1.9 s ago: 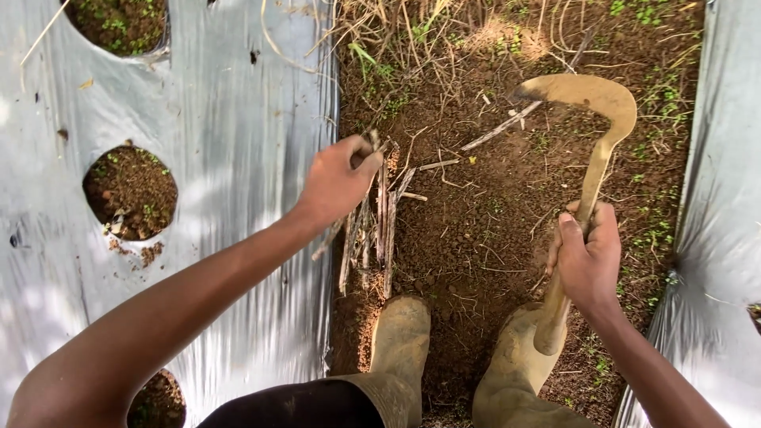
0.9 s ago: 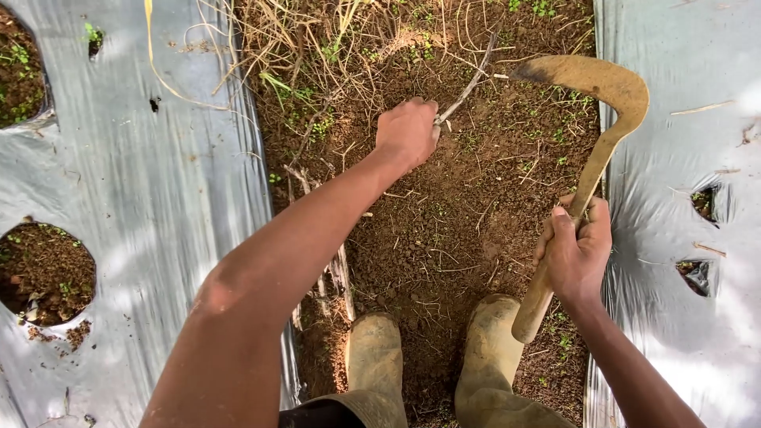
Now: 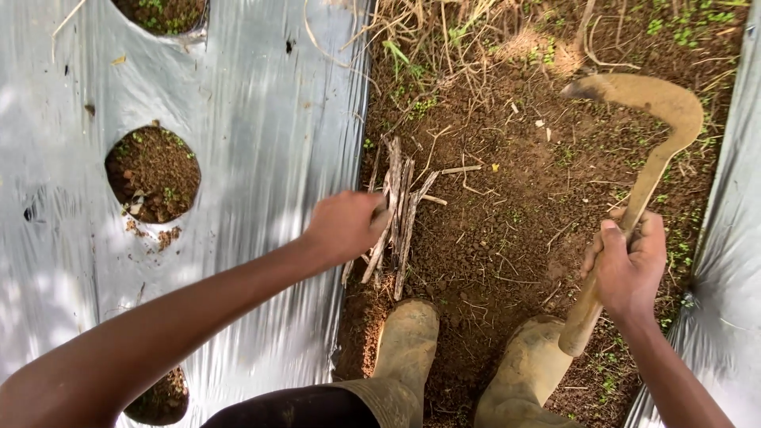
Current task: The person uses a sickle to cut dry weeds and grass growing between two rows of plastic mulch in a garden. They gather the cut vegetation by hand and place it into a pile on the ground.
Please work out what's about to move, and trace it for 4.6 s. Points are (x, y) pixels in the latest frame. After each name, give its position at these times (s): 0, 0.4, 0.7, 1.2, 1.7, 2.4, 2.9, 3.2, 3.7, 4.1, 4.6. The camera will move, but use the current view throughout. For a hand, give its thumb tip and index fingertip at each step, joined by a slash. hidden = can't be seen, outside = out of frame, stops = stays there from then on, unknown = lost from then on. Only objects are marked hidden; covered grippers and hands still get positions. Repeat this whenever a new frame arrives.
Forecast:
sickle with wooden handle: (642, 190) (657, 205) (659, 202) (658, 201) (661, 202) (654, 205) (688, 192) outside outside (701, 183) outside
long pale stick: (383, 232) (367, 227) stops
forked dry weed stalk: hidden hidden hidden hidden hidden outside (557, 15) (554, 64) (544, 79) (541, 40) (554, 71)
left hand: (380, 214)/(375, 232) (454, 125)/(477, 88) (440, 74)/(462, 21) (436, 29)/outside (530, 21)/(524, 0) (572, 22)/(562, 48) (523, 55)/(510, 46) (516, 107)/(510, 83) (497, 106)/(497, 95) (513, 51)/(507, 56) (492, 104)/(500, 87)
right hand: (614, 222)/(613, 218) (626, 236)/(622, 235) (627, 236)/(623, 233) (627, 236)/(622, 233) (625, 235)/(623, 234) (620, 235)/(618, 236) (647, 230)/(643, 224) (744, 172)/(751, 152) (730, 158)/(736, 142) (659, 200)/(657, 191) outside

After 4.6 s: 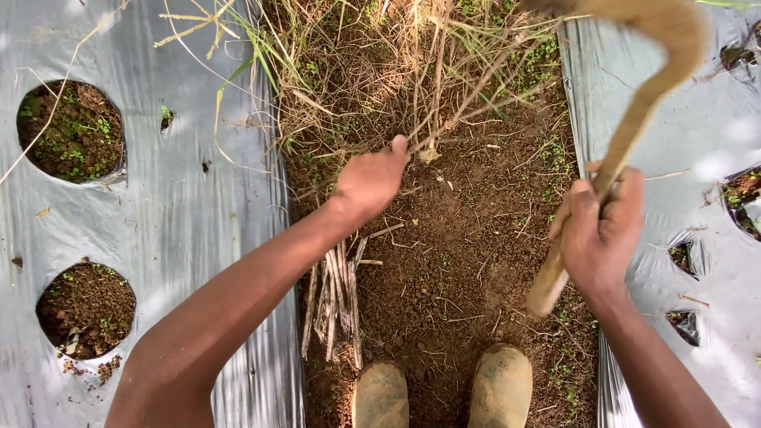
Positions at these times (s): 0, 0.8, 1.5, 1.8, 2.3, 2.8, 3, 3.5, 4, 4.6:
sickle with wooden handle: (618, 152) (505, 201) (543, 196) (500, 233) (560, 216) (531, 228) stops
forked dry weed stalk: (426, 143) (426, 162) (425, 169) (428, 163) (408, 161) (435, 204) (448, 209) (422, 229) (416, 239) (390, 262)
left hand: (387, 177)/(390, 162) (390, 186)/(396, 175) (396, 185)/(395, 183) (397, 175)/(397, 175) (373, 161)/(356, 169) (403, 214)/(392, 202) (406, 204)/(404, 189) (426, 179)/(458, 153) (425, 217)/(422, 202) (421, 248)/(391, 236)
right hand: (588, 187)/(584, 184) (495, 223)/(491, 217) (527, 225)/(518, 215) (487, 256)/(483, 253) (542, 229)/(536, 222) (521, 173)/(536, 121) (491, 155)/(483, 119) (422, 247)/(419, 214) (419, 266)/(423, 241) (455, 159)/(465, 159)

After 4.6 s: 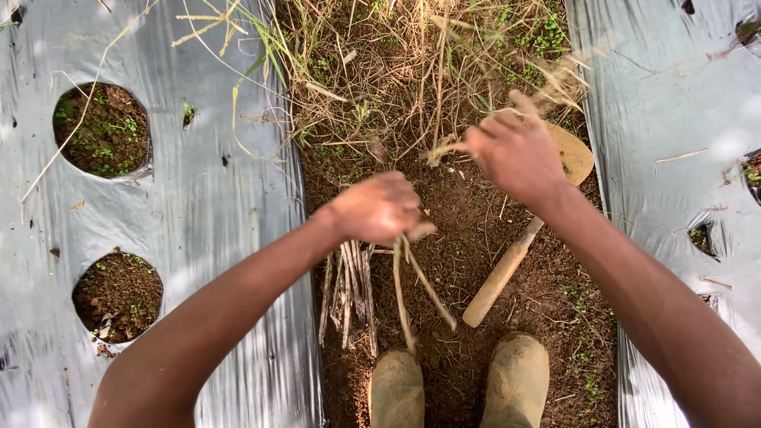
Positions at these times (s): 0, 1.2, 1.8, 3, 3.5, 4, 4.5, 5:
sickle with wooden handle: (541, 218) (541, 218) (541, 218) (579, 186) (560, 184) (566, 181) (565, 167) (574, 105)
forked dry weed stalk: (402, 244) (371, 265) (347, 262) (342, 270) (352, 288) stops
bunch of dry weed stems: (438, 89) (438, 89) (438, 89) (438, 89) (438, 89) (442, 87) (425, 84) (420, 101)
left hand: (432, 230)/(403, 221) (366, 304)/(382, 276) (373, 285)/(364, 266) (371, 273)/(372, 261) (469, 121)/(449, 86) (458, 118)/(431, 86) (430, 113)/(415, 97) (420, 135)/(411, 119)
right hand: (465, 143)/(475, 144) (377, 260)/(363, 230) (496, 229)/(492, 229) (560, 220)/(567, 198) (550, 226)/(554, 213) (550, 220)/(550, 209) (552, 213)/(549, 201) (535, 155)/(546, 114)

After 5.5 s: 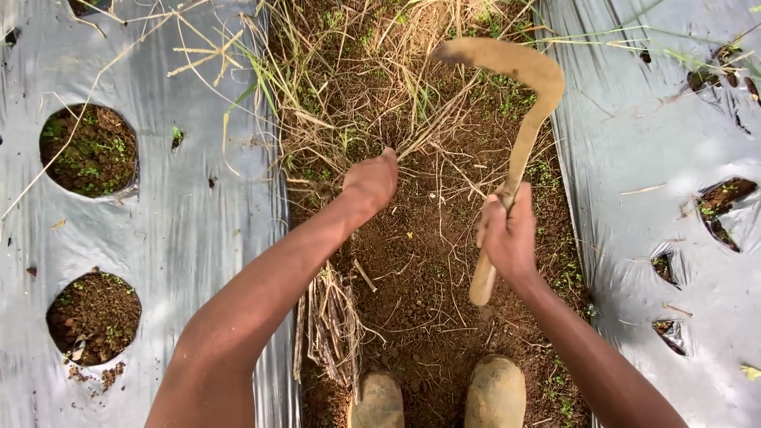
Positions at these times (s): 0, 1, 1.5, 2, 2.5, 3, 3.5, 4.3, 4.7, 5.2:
sickle with wooden handle: (518, 160) (523, 191) (497, 200) (467, 218) (462, 229) (458, 238) (521, 219) (473, 275) (487, 225) (475, 269)
bunch of dry weed stems: (402, 149) (354, 164) (320, 221) (322, 271) (329, 285) (315, 267) (322, 265) stops
thin branching twig: hidden hidden hidden hidden hidden hidden hidden (428, 183) (415, 205) (386, 235)
left hand: (373, 181)/(382, 159) (342, 191)/(347, 163) (321, 240)/(317, 233) (329, 279)/(308, 277) (379, 289)/(409, 264) (352, 283)/(340, 264) (375, 281)/(384, 243) (410, 273)/(403, 245) (393, 287)/(394, 262) (401, 285)/(414, 264)
right hand: (497, 203)/(492, 192) (501, 224)/(499, 216) (485, 232)/(482, 221) (460, 252)/(455, 241) (456, 257)/(451, 250) (456, 263)/(450, 258) (508, 234)/(505, 227) (466, 304)/(460, 301) (476, 236)/(472, 236) (471, 292)/(464, 289)

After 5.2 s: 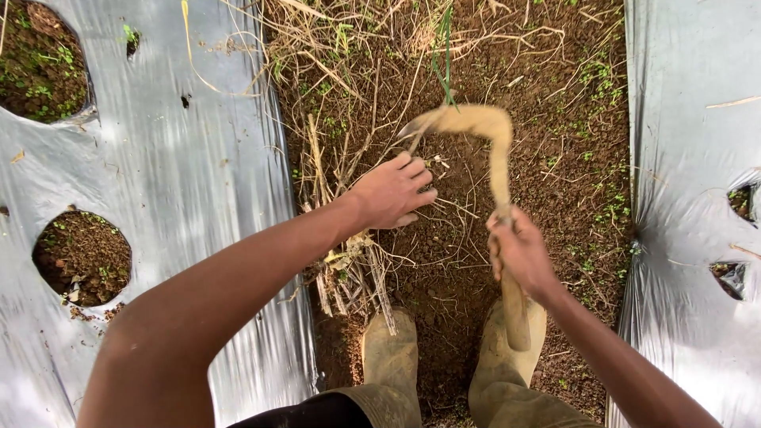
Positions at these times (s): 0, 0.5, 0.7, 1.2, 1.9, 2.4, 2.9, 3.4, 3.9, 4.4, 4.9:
sickle with wooden handle: (502, 200) (556, 167) (553, 171) (555, 169) (551, 167) (548, 168) (550, 174) (552, 169) (534, 111) (446, 104) (469, 72)
bunch of dry weed stems: (323, 196) (307, 205) (315, 204) stops
thin branching twig: (398, 160) (368, 155) (377, 146) stops
tuft of green and dry grass: hidden hidden hidden hidden hidden hidden hidden (293, 10) (256, 2) (246, 12) (249, 23)
left hand: (416, 218)/(430, 194) (399, 238)/(389, 209) (438, 225)/(440, 196) (403, 246)/(395, 232) (378, 120)/(380, 98) (391, 111)/(397, 112) (375, 236)/(382, 238) (368, 127)/(377, 85) (318, 60)/(310, 31) (305, 61)/(308, 47) (303, 73)/(299, 75)
right hand: (496, 226)/(486, 221) (539, 185)/(535, 185) (538, 186)/(532, 183) (541, 188)/(538, 186) (534, 191)/(531, 189) (531, 192)/(530, 190) (535, 194)/(529, 193) (538, 197)/(530, 194) (519, 146)/(514, 150) (444, 130)/(440, 135) (455, 101)/(453, 105)

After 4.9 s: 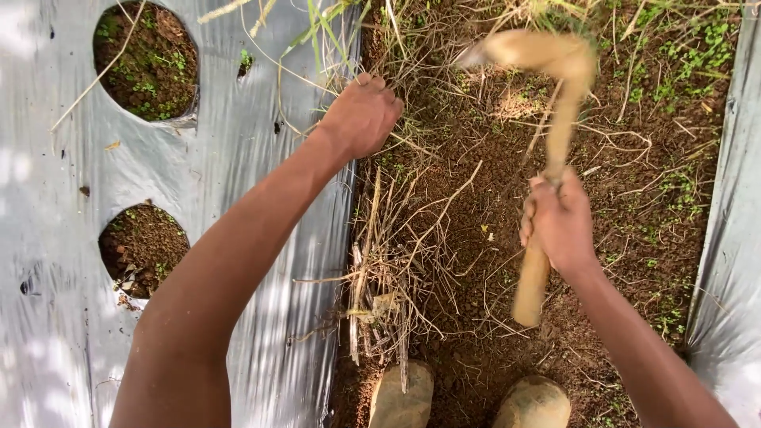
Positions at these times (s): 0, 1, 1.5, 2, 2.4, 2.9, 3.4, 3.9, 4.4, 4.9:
sickle with wooden handle: (556, 160) (530, 122) (535, 127) (534, 134) (529, 135) (519, 140) (470, 185) (535, 174) (579, 192) (590, 212)
tuft of green and dry grass: (359, 74) (360, 68) (359, 68) (348, 72) (348, 82) (344, 87) (349, 88) (388, 74) (495, 242) (453, 263)
left hand: (388, 119)/(383, 119) (388, 105)/(389, 95) (385, 100)/(390, 98) (387, 113)/(367, 105) (376, 118)/(358, 122) (383, 113)/(361, 133) (374, 122)/(357, 142) (414, 77)/(382, 123) (508, 210)/(486, 245) (449, 263)/(435, 247)
right hand: (534, 184)/(531, 187) (511, 149)/(507, 142) (508, 153)/(505, 146) (509, 158)/(505, 154) (504, 161)/(503, 157) (490, 166)/(485, 160) (463, 208)/(458, 204) (508, 203)/(507, 209) (557, 222)/(548, 224) (564, 238)/(561, 235)

